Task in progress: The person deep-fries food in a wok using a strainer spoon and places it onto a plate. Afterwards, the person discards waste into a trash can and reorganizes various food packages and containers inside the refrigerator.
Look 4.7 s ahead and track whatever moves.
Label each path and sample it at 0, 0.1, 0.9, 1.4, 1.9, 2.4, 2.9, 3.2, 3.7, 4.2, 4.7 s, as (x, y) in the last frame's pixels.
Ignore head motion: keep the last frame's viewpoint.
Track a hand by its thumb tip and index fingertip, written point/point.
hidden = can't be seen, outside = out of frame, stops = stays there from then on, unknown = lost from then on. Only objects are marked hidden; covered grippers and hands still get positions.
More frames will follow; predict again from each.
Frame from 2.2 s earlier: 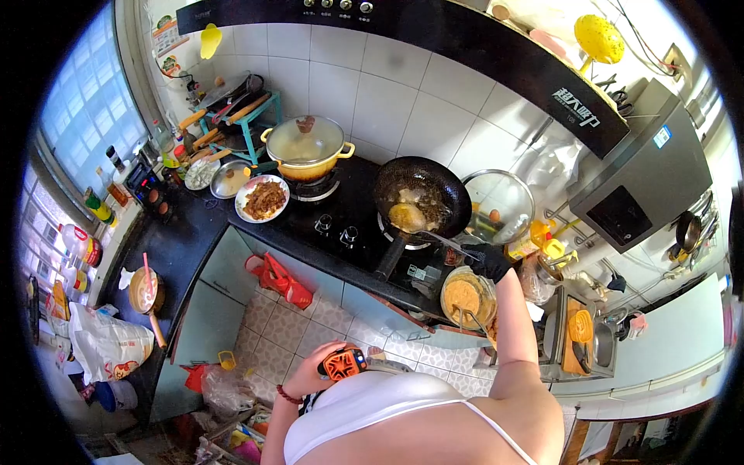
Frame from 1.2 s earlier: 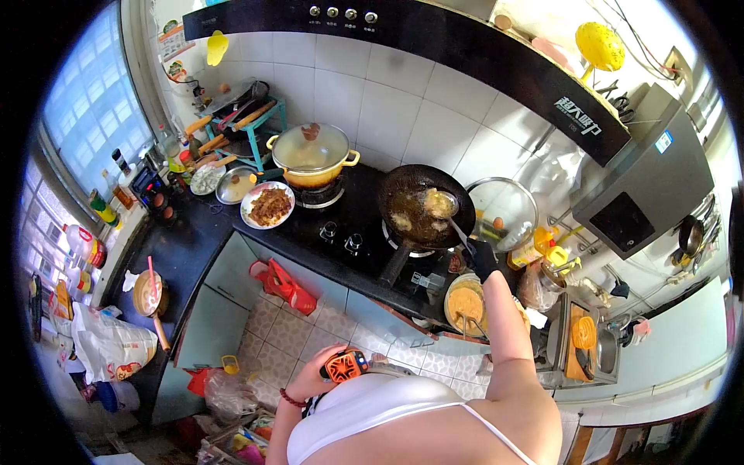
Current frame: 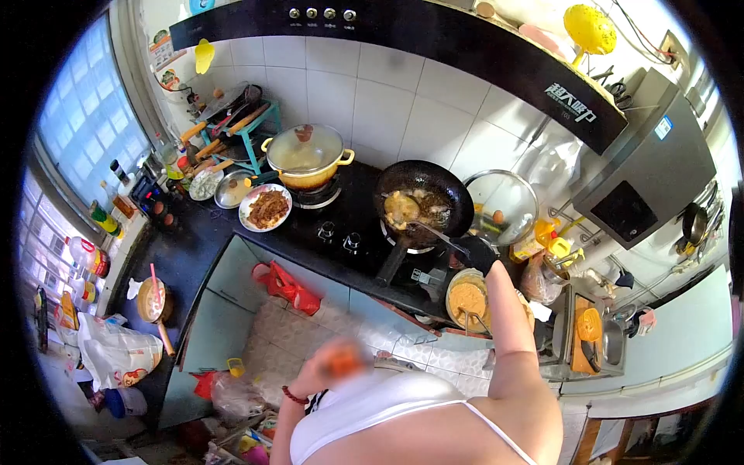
metal strainer spoon: (421, 224) (417, 225) (449, 207) (463, 223) (437, 227) (448, 207) (449, 204) (461, 197) (463, 202) (460, 220) (461, 215)
left hand: (351, 381)/(350, 345) (350, 382)/(350, 346) (355, 386)/(354, 348) (355, 380)/(352, 344) (355, 378)/(354, 344) (347, 386)/(342, 349) (346, 382)/(339, 348) (349, 378)/(347, 343) (383, 366)/(389, 330) (425, 358)/(430, 324) (381, 351)/(388, 320)
right hand: (453, 251)/(450, 244) (448, 253)/(444, 247) (462, 230)/(463, 231) (485, 245)/(488, 246) (470, 249)/(467, 246) (473, 224)/(470, 218) (477, 235)/(479, 225) (478, 245)/(485, 232) (471, 254)/(474, 250) (474, 267)/(480, 263) (466, 254)/(469, 257)

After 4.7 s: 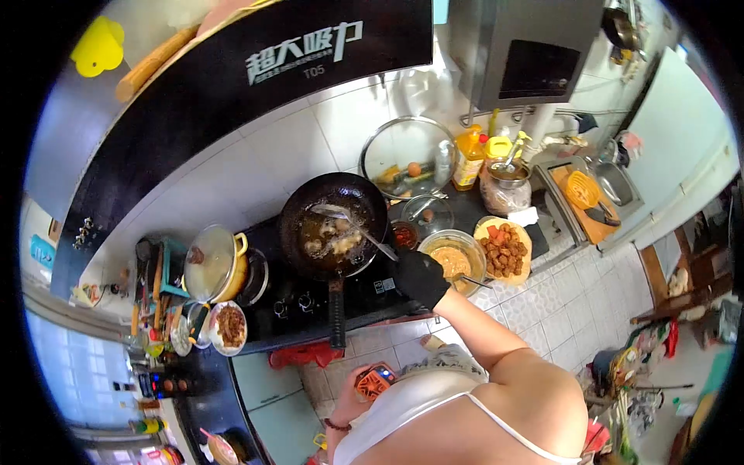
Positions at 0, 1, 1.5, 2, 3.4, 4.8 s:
metal strainer spoon: (357, 229) (348, 222) (358, 210) (345, 237) (365, 229) (336, 245)
left hand: (385, 397)/(371, 367) (330, 419)/(324, 389) (318, 420)/(304, 394) (320, 423)/(306, 396) (322, 432)/(313, 405) (321, 429)/(310, 402)
right hand: (391, 263)/(398, 260) (377, 265)/(381, 248) (389, 235)/(387, 232) (378, 250)/(374, 248) (394, 252)/(400, 256) (356, 256)/(356, 262)

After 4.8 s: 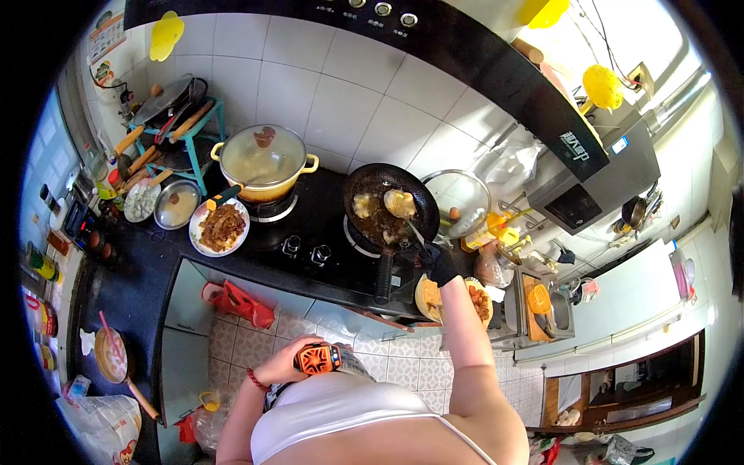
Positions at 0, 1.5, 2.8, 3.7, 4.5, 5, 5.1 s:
metal strainer spoon: (412, 224) (422, 218) (425, 213) (427, 210) (421, 221) (418, 219) (416, 228)
left hand: (316, 378)/(322, 343) (316, 381)/(323, 345) (320, 374)/(329, 348) (319, 367)/(324, 339) (324, 377)/(331, 344) (325, 381)/(335, 350) (325, 382)/(334, 350)
right hand: (421, 241)/(418, 245) (435, 252)/(438, 232) (438, 268)/(441, 251) (428, 265)/(434, 245) (421, 265)/(431, 243) stops

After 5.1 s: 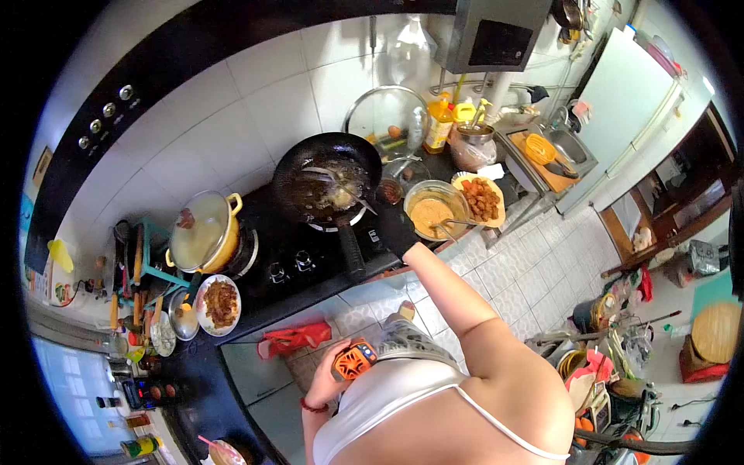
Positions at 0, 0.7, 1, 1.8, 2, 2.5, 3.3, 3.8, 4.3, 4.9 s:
metal strainer spoon: (341, 186) (340, 182) (400, 151) (501, 188) (504, 186) (486, 193) (490, 172) (489, 173) (512, 164) (572, 168)
left hand: (362, 376)/(350, 344) (364, 377)/(351, 344) (391, 364)/(385, 330) (508, 284)/(502, 258) (531, 263)/(522, 243) (533, 268)/(522, 242) (538, 252)/(527, 238) (538, 235)/(525, 236) (559, 242)/(560, 234) (603, 245)/(608, 240)
right hand: (374, 215)/(365, 192) (371, 210)/(370, 194) (422, 209)/(420, 199) (516, 218)/(509, 217) (517, 211)/(511, 217) (509, 215)/(510, 215) (508, 173)/(509, 179) (512, 166)/(510, 164) (536, 184)/(532, 179) (606, 242)/(597, 237)

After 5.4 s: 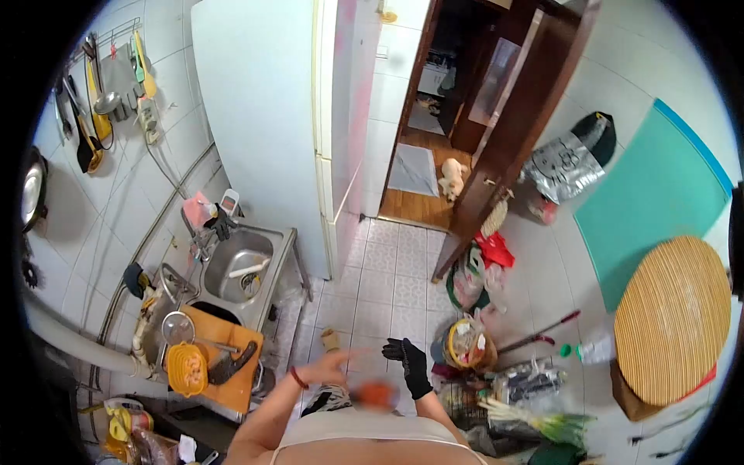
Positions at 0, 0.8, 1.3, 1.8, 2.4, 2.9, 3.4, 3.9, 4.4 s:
upper refrigerator door: (348, 93) (367, 50) (417, 37) stops
left hand: (351, 382)/(365, 353) (359, 145)/(358, 125) (358, 115)/(366, 112) (358, 113)/(363, 110) (323, 64)/(309, 59) (321, 68)/(311, 47) (315, 57)/(302, 57) (304, 49)/(299, 52) (306, 47)/(301, 51)
right hand: (405, 340)/(389, 342) (375, 148)/(369, 147) (395, 115)/(391, 110) (395, 113)/(392, 106) (397, 111)/(397, 103) stops

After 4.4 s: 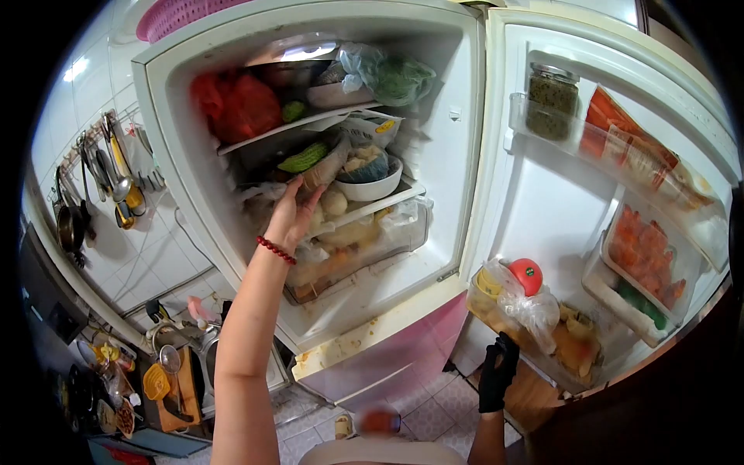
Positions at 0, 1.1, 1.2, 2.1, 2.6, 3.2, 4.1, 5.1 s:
red tomato: (525, 276) (525, 276) (525, 276) (525, 276) (523, 278) (405, 254) (325, 102) (609, 337)
knotted clear bag of white food: (534, 312) (520, 302) (524, 300) (505, 285) (523, 310) (520, 301) (529, 296) (533, 301)
left hand: (299, 177)/(306, 177) (417, 268)/(408, 232) (428, 286)/(427, 251) (478, 287)/(483, 269) (519, 299)/(524, 263) (421, 270)/(394, 242) (338, 113)/(309, 90) (595, 351)/(621, 319)
right hand: (493, 348)/(501, 337) (524, 307)/(536, 302) (535, 303)/(547, 302) (511, 292)/(540, 271) (513, 332)/(522, 316) (522, 325)/(523, 314) (537, 320)/(533, 310) (522, 344)/(529, 334)

